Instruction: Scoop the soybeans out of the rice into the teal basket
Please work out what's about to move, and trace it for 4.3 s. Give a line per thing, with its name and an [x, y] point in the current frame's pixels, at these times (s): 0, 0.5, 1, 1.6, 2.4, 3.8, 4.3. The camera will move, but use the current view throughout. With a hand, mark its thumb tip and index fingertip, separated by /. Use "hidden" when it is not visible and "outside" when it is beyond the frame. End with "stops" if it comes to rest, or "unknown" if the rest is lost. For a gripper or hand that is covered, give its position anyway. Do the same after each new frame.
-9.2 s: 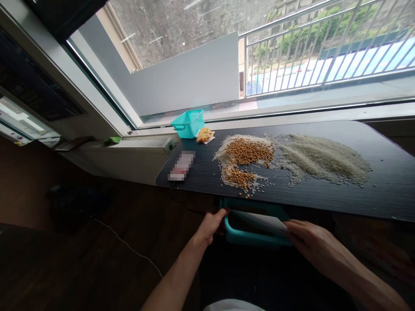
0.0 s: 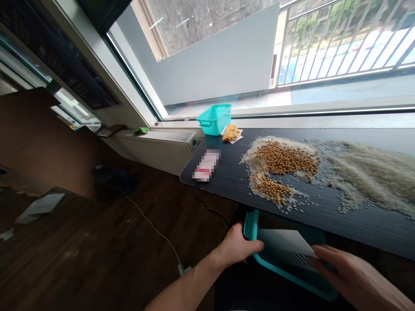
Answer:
teal basket with dark beans: [289, 253] [285, 250] [297, 257] [285, 246] stops
white slotted plastic scraper: [287, 248] hidden hidden [343, 210] [363, 195] [339, 199] [345, 205]
left hand: [261, 244]/[254, 233] [250, 237]/[246, 233] [258, 236]/[251, 235] [254, 234]/[249, 234] stops

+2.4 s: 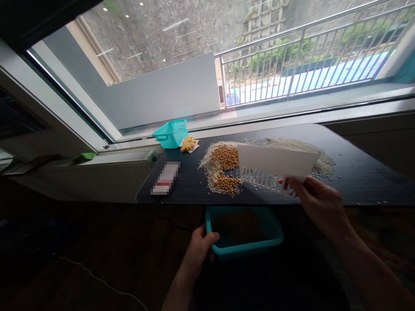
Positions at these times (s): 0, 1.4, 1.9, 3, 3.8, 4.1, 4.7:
white slotted plastic scraper: [276, 168] [264, 175] [269, 178] [273, 185] [263, 179] [259, 179] [257, 181]
right hand: [290, 179]/[286, 182] [278, 184]/[276, 181] [284, 186]/[281, 182] [290, 193]/[286, 186] [279, 185]/[277, 181] [275, 183]/[272, 180] [274, 188]/[271, 183]

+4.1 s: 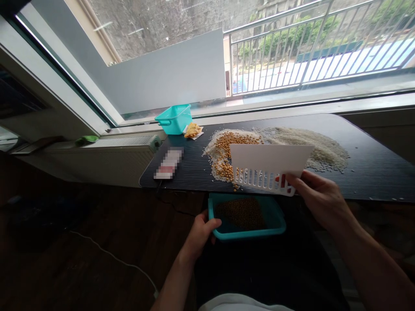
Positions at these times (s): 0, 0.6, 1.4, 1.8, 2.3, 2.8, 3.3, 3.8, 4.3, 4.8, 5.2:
teal basket with dark beans: [246, 216] [246, 216] [233, 215] [232, 215] [246, 216] stops
white slotted plastic scraper: [268, 168] [266, 170] [233, 167] [249, 170] [291, 159] [278, 156] [284, 160] [282, 161] [283, 164] [279, 166] [279, 165]
left hand: [221, 218]/[220, 219] [221, 218]/[220, 219] [208, 218]/[207, 218] [207, 218]/[205, 219] [223, 217]/[221, 218] stops
right hand: [286, 173]/[282, 170] [285, 177]/[281, 172] [250, 173]/[247, 173] [266, 180]/[261, 178] [301, 171]/[297, 172] [291, 166]/[287, 167] [298, 170]/[294, 169] [295, 171]/[291, 169] [297, 173]/[293, 170] stops

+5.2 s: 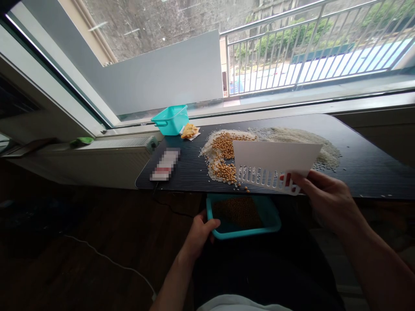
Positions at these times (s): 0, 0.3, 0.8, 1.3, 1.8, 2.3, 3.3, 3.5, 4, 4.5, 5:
white slotted plastic scraper: [274, 165] [267, 167] [281, 170] [278, 167] [281, 171] [272, 173] [277, 165] [264, 167] [263, 172] [253, 171] [272, 168]
right hand: [291, 174]/[287, 169] [286, 174]/[281, 169] [299, 180]/[293, 172] [295, 177]/[290, 171] [299, 179]/[295, 174] [291, 182]/[286, 178] [292, 175]/[287, 173] [280, 176]/[276, 174] [279, 180]/[275, 177] [271, 178]/[267, 176] [287, 178]/[282, 175]

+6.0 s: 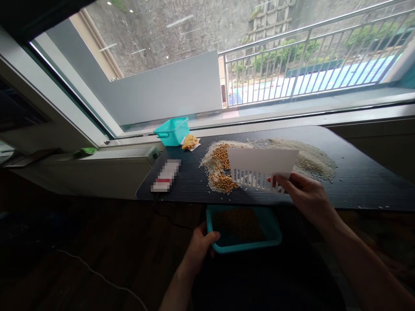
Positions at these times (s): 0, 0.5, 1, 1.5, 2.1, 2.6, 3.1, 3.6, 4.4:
white slotted plastic scraper: [262, 169] [260, 172] [299, 182] [281, 186] [271, 180] [266, 183] [255, 181] [253, 183] [269, 182]
left hand: [220, 230]/[220, 229] [219, 230]/[219, 228] [220, 230]/[219, 229] [220, 230]/[219, 228] [220, 230]/[219, 227] [220, 230]/[219, 228] [219, 230]/[219, 227] [219, 230]/[219, 228] [212, 228]/[209, 231]
right hand: [276, 176]/[272, 178] [276, 180]/[273, 181] [318, 197]/[315, 191] [297, 202]/[293, 196] [286, 194]/[282, 189] [281, 194]/[278, 190] [271, 192]/[267, 189] [271, 194]/[267, 192] [284, 196]/[280, 190]

